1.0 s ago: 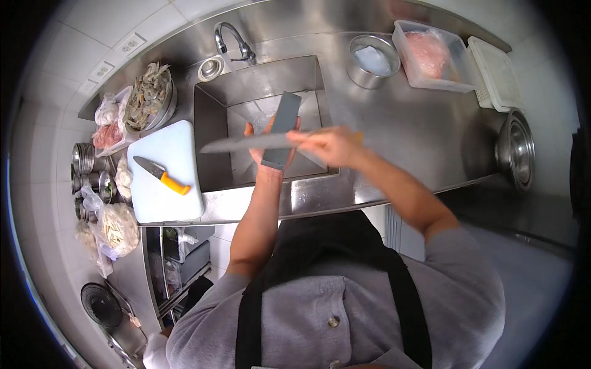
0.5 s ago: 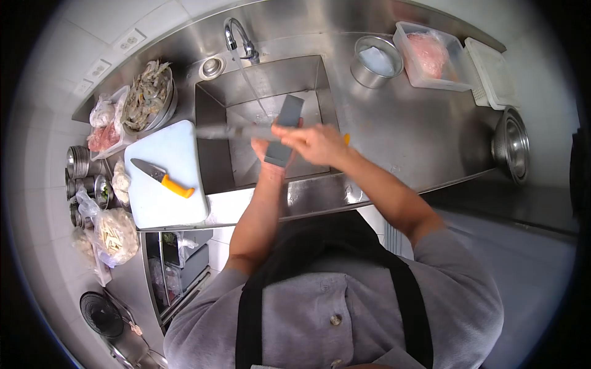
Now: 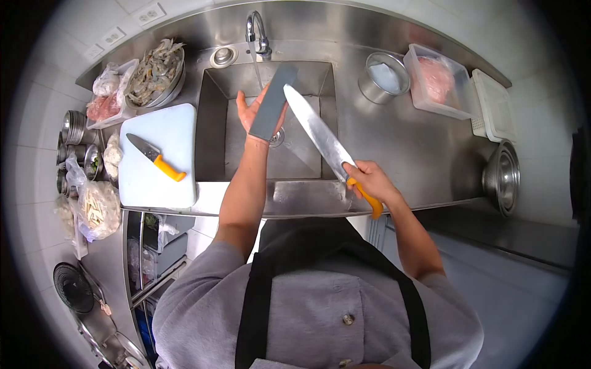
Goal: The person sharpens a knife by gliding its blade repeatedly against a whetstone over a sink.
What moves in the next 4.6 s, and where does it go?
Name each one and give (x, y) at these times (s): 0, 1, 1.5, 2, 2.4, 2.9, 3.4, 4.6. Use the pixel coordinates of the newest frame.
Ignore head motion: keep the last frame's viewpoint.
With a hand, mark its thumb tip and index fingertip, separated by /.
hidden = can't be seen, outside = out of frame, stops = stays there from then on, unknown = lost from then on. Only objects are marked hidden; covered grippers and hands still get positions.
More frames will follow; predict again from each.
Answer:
long yellow-handled chef's knife: (334, 149) (328, 136) (309, 126) (329, 136) (319, 136) (331, 106) (288, 89) (384, 146)
gray rectangular whetstone: (273, 103) (273, 107) (281, 108) (274, 105) (286, 106) (263, 105) (256, 102) (280, 129)
left hand: (239, 90)/(279, 79) (240, 98)/(277, 82) (248, 100)/(284, 87) (243, 98)/(276, 84) (254, 99)/(287, 85) (237, 100)/(267, 84) (244, 95)/(258, 82) (279, 115)/(282, 119)
right hand: (345, 164)/(349, 179) (334, 141)/(339, 161) (308, 126)/(318, 147) (333, 139)/(339, 162) (317, 135)/(325, 159) (337, 100)/(332, 125) (289, 86)/(301, 109) (381, 172)/(393, 157)

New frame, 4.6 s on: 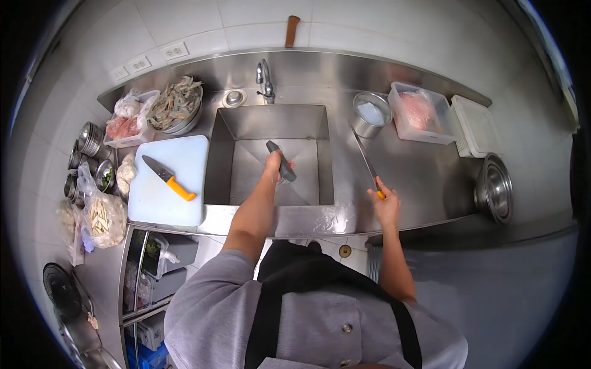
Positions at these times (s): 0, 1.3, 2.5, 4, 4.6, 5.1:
long yellow-handled chef's knife: (370, 168) (310, 136) (284, 130) (325, 156) (320, 161) (323, 169)
gray rectangular whetstone: (282, 161) (308, 99) stops
left hand: (281, 150)/(284, 154) (269, 92)/(273, 105) (271, 115)/(273, 128) (293, 143)/(299, 149) (295, 138)/(301, 135) (296, 148)/(303, 139)
right hand: (370, 191)/(380, 178) (314, 145)/(315, 150) (291, 145)/(288, 133) (329, 177)/(330, 163) (328, 185)/(328, 171) (334, 194)/(333, 180)

